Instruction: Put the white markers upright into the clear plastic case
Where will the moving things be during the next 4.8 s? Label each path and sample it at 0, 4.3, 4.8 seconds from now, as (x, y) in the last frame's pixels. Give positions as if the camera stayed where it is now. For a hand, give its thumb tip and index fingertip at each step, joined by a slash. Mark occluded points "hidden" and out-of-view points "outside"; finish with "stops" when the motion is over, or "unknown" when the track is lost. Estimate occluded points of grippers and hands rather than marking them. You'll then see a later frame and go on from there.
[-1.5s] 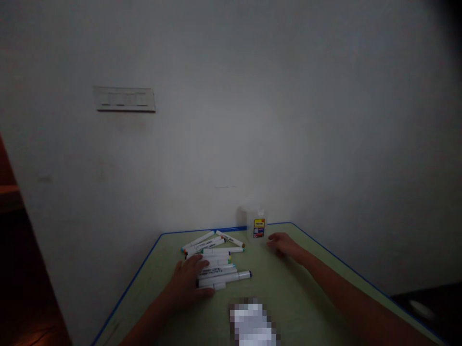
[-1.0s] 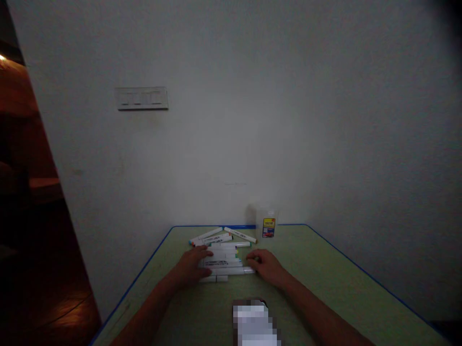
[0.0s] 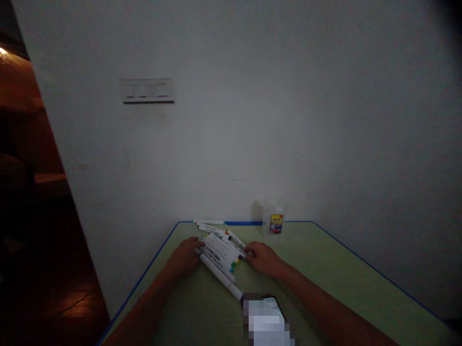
white marker with brown cap: (239, 241) (265, 259) (264, 250)
left hand: (194, 255)/(203, 243) (239, 299)/(230, 261) (222, 267)/(224, 249)
right hand: (246, 256)/(243, 256) (276, 271)/(269, 251) (270, 258)/(262, 248)

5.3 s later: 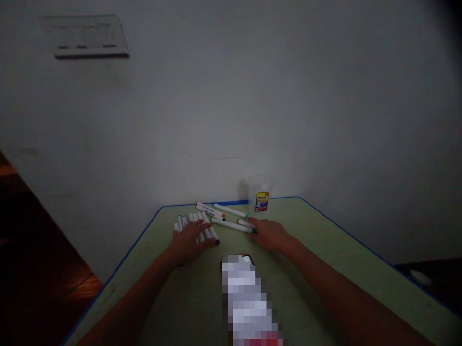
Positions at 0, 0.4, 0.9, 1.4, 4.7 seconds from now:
white marker with purple cap: (210, 228) (207, 230) (207, 230) (204, 233) (178, 247)
white marker with light blue cap: (231, 210) (231, 210) (224, 212) (210, 220) (212, 228)
left hand: (211, 244)/(211, 229) (210, 247)/(209, 236) (210, 243)/(208, 230) (208, 244)/(204, 227) (201, 229)/(201, 212)
right hand: (253, 236)/(248, 224) (253, 239)/(247, 234) (239, 223)/(238, 214) (228, 228)/(228, 228) unknown

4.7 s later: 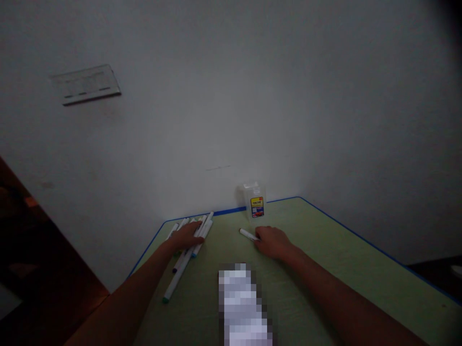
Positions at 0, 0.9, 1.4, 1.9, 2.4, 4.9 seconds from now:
clear plastic case: (255, 202) (255, 202) (255, 202) (255, 202) hidden (238, 229)
white marker with brown cap: hidden (246, 238) (236, 240) (242, 257) stops
white marker with indigo cap: hidden (175, 230) (174, 237) (172, 240) (172, 238) (164, 244)
white marker with light blue cap: (201, 239) (210, 245) stops
left hand: (202, 239)/(201, 222) (184, 246)/(182, 236) (165, 253)/(170, 241) (172, 249)/(171, 243) (171, 249)/(171, 243) (233, 243)/(225, 216)

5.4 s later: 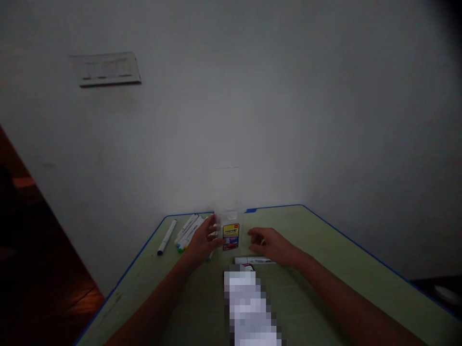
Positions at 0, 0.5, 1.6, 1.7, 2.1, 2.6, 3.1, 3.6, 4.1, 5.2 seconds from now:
clear plastic case: (230, 232) (228, 231) (229, 239) (229, 238) (229, 238) (229, 241) (229, 241) stops
white marker with brown cap: (255, 260) (258, 255) (265, 232) (265, 232) (251, 176) (212, 228) (216, 226) stops
white marker with green cap: (174, 282) (174, 282) (174, 282) (174, 282) (174, 282) (174, 282) (174, 282) (174, 282) (174, 282) (192, 226)
left hand: (227, 240)/(221, 217) (225, 245)/(224, 224) (223, 252)/(223, 228) (224, 251)/(222, 228) (222, 252)/(220, 225) stops
right hand: (251, 248)/(246, 238) (272, 260)/(269, 263) (267, 237)/(261, 234) (267, 234)/(260, 228) (259, 161)/(262, 147) (217, 211)/(215, 210) (219, 215)/(216, 213) (242, 210)/(242, 207) (231, 252)/(231, 234) (231, 250)/(230, 231)

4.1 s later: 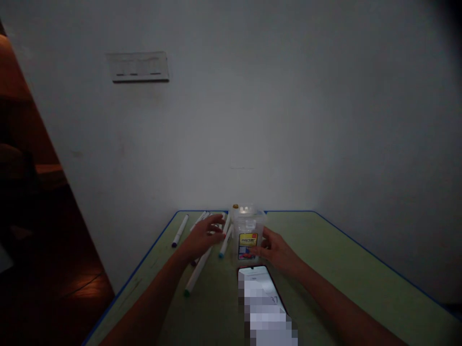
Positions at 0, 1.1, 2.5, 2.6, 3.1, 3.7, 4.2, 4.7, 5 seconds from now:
white marker with green cap: (199, 270) (214, 220) (251, 186) (248, 198) (242, 218) stops
white marker with indigo cap: (180, 231) hidden hidden hidden hidden hidden (182, 225) (182, 213) (184, 210)
left hand: (224, 238)/(225, 222) (215, 222)/(212, 219) (249, 183)/(246, 170) (246, 192)/(246, 182) (237, 209)/(239, 204) (199, 215)/(197, 214) (176, 233)/(174, 237) (175, 213)/(170, 208) (178, 211)/(174, 207)

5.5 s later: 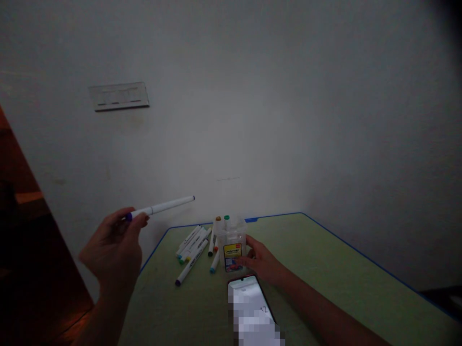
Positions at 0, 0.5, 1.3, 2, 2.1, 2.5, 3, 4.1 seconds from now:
white marker with indigo cap: (160, 208) (226, 207) (228, 229) (232, 233) stops
white marker with purple cap: (191, 263) (191, 263) (191, 263) (191, 263) (193, 260) (191, 250) (185, 232) (166, 221)
left hand: (148, 213)/(137, 208) (219, 193)/(221, 185) (229, 221)/(231, 214) (191, 251)/(188, 255) (191, 264)/(186, 267) (189, 252)/(187, 261) (188, 240)/(187, 246) (185, 230)/(177, 224)

